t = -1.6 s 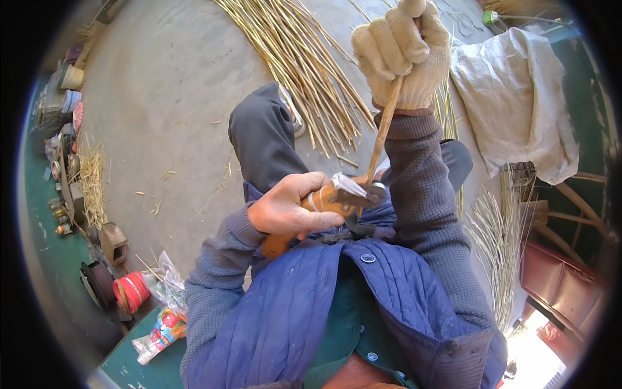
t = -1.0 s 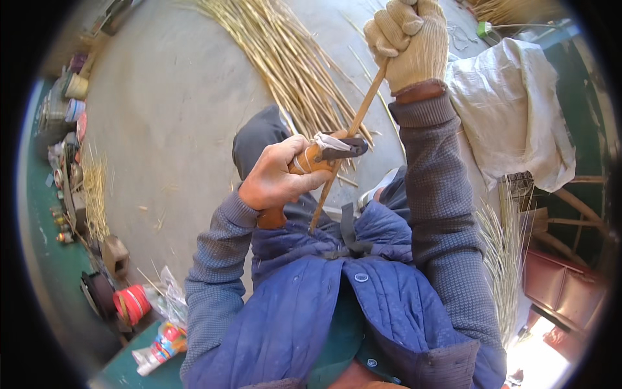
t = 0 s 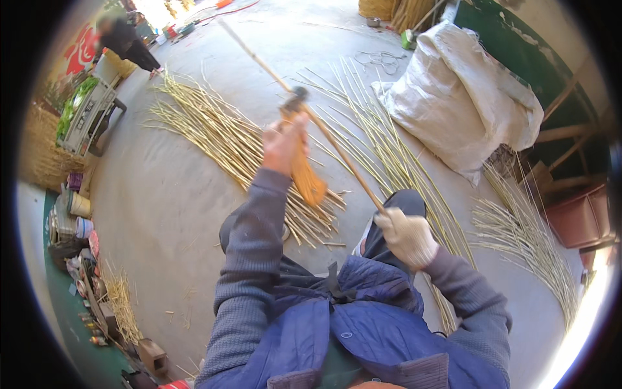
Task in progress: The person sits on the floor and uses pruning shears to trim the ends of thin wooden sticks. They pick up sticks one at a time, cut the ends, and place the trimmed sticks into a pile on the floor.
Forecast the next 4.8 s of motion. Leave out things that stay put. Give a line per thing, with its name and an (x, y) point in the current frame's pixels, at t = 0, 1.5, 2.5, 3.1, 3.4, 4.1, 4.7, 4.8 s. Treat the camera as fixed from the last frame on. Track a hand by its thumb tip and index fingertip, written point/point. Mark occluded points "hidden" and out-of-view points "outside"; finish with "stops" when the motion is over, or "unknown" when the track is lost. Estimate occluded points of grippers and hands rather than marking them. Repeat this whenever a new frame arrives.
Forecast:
wooden-handled cutting tool: (297, 148) (298, 168) (249, 138) (292, 163) (178, 135) (251, 175) (270, 189) (276, 194)
thin wooden stick: (313, 117) (312, 150) (307, 170) (314, 152) (330, 196) (401, 178) hidden hidden
left hand: (308, 116)/(304, 125) (298, 139)/(297, 149) (253, 112)/(256, 120) (293, 133)/(293, 144) (173, 110)/(177, 118) (257, 153)/(258, 158) (276, 167)/(276, 172) (283, 168)/(283, 175)
right hand: (388, 228)/(379, 222) (387, 225)/(382, 217) (425, 292)/(424, 289) (393, 244)/(397, 243) (438, 304)/(435, 302) (414, 204)/(414, 201) (353, 141)/(351, 138) (364, 127)/(361, 124)

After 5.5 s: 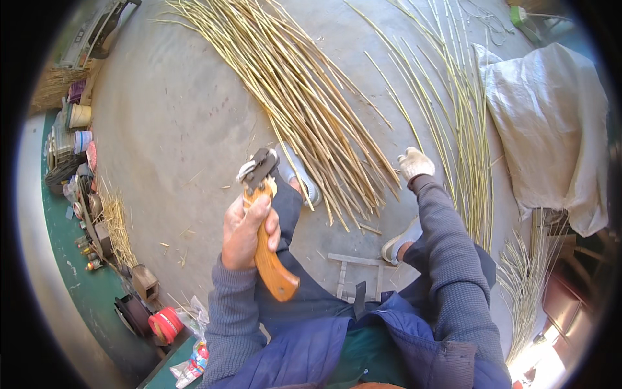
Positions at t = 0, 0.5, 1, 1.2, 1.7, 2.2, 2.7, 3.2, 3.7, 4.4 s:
wooden-handled cutting tool: (259, 219) (241, 209) (243, 197) (244, 201) (244, 204) (254, 216) (264, 211) (294, 233) (337, 340) (330, 338)
thin wooden stick: hidden hidden hidden hidden (340, 98) (342, 97) (381, 63) (494, 207) (456, 265) (424, 335)
left hand: (265, 196)/(269, 197) (239, 197)/(245, 206) (242, 184)/(247, 195) (243, 187)/(250, 197) (245, 190)/(251, 196) (258, 197)/(262, 197) (265, 178)/(270, 186) (306, 207)/(308, 202) (356, 348)/(347, 334) (350, 346)/(331, 336)
right hand: (402, 155)/(409, 155) (347, 99)/(360, 86) (348, 93)/(352, 96) (369, 124)/(374, 128) (369, 127)/(368, 132) (388, 185)/(372, 189) (433, 162)/(420, 177) (464, 284)/(443, 279) (438, 288)/(424, 230) (404, 358)/(377, 318)

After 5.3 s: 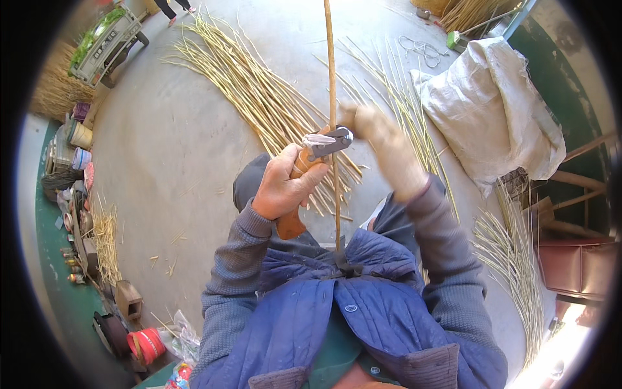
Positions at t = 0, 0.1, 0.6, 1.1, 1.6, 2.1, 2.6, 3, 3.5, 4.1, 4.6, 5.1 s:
wooden-handled cutting tool: (303, 170) (306, 162) (303, 173) (325, 186) (242, 127) (286, 133) (237, 120) (304, 148) (263, 123) (265, 119) (183, 111) (248, 119)
thin wooden stick: (332, 88) (332, 82) (311, 91) (324, 97) (271, 135) (313, 128) (311, 148) (327, 129) (318, 147) (337, 160) (450, 169) (463, 215)
left hand: (325, 168)/(318, 161) (325, 158)/(319, 151) (323, 154)/(321, 151) (340, 163)/(337, 163) (248, 94)/(251, 100) (289, 100)/(291, 105) (238, 90)/(240, 98) (310, 114)/(313, 118) (265, 93)/(267, 101) (266, 91)/(268, 101) (177, 90)/(177, 96) (255, 95)/(254, 103)
right hand: (354, 125)/(341, 115) (342, 166)/(330, 156) (343, 182)/(332, 180) (337, 187)/(340, 179) (371, 234)/(373, 232) (395, 221)/(391, 206) (420, 264)/(419, 259) (396, 206)/(393, 200) (418, 265)/(416, 261) (437, 267)/(433, 265) (495, 293)/(493, 289) (478, 267)/(479, 265)

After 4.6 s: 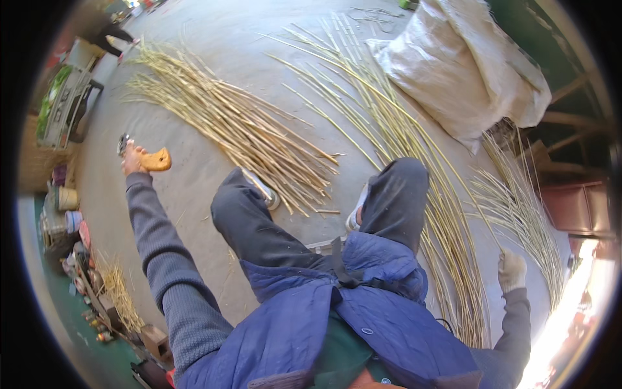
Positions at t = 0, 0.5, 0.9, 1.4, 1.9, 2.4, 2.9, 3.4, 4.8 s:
wooden-handled cutting tool: (142, 159) (203, 146) (226, 138) (250, 158) (224, 178) (211, 185) (211, 181) (217, 183) (243, 162)
thin wooden stick: (428, 136) (452, 182) hidden hidden hidden hidden hidden hidden hidden
thin wooden stick: hidden hidden hidden hidden (253, 98) (253, 98) (248, 99) (225, 85) (363, 108)
left hand: (129, 140)/(132, 146) (201, 121)/(203, 129) (233, 114)/(234, 117) (255, 133)/(254, 138) (222, 153)/(226, 157) (209, 174)/(214, 179) (210, 170)/(217, 180) (216, 166)/(220, 170) (240, 135)/(243, 143)
right hand: (503, 257)/(501, 254) (481, 233)/(481, 232) (447, 243)/(445, 243) (468, 200)/(468, 202) (342, 130)/(349, 130) (314, 136)/(319, 126) (300, 129)/(303, 124) (343, 152)/(348, 160) (495, 251)/(498, 245)

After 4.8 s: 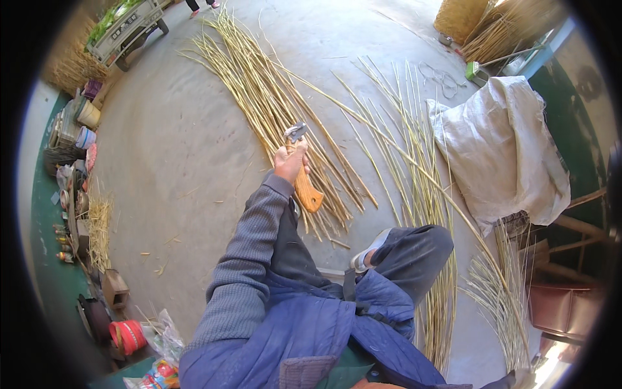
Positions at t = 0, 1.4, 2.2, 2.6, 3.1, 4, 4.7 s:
wooden-handled cutting tool: (298, 167) (442, 175) (324, 264) (307, 281) (302, 282) (309, 262) (333, 248)
thin wooden stick: (418, 167) (402, 176) (457, 209) (399, 176) (394, 178) (366, 176) (388, 192)
left hand: (307, 141)/(307, 150) (482, 164)/(469, 168) (348, 263)/(347, 245) (322, 293)/(320, 277) (317, 293)/(302, 282) (323, 273)/(314, 261) (354, 261)/(345, 246)
right hand: (473, 334)/(477, 330) (430, 372)/(428, 372) (433, 202)/(417, 213) (414, 130)/(393, 134) (418, 113)/(405, 120) (367, 165)/(358, 166) (436, 101)/(405, 123)

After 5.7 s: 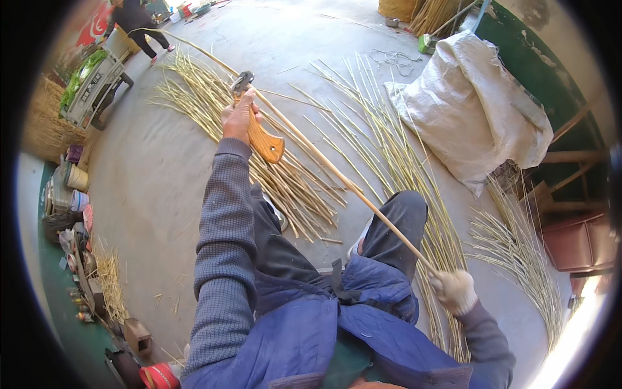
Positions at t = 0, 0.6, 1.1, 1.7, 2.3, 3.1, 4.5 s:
wooden-handled cutting tool: (251, 119) (330, 185) (299, 160) (243, 141) (325, 183) (153, 149) (262, 172)
thin wooden stick: (311, 148) (317, 110) (326, 153) (325, 187) (315, 128) (454, 218) hidden
left hand: (256, 92)/(258, 98) (334, 149)/(334, 159) (301, 130)/(302, 138) (244, 117)/(246, 124) (325, 153)/(326, 160) (145, 128)/(147, 134) (264, 152)/(268, 161)
right hand: (433, 281)/(430, 276) (378, 215)/(380, 214) (424, 274)/(421, 267) (427, 303)/(429, 304) (379, 214)/(382, 214) (482, 317)/(482, 316) (403, 171)/(406, 173)

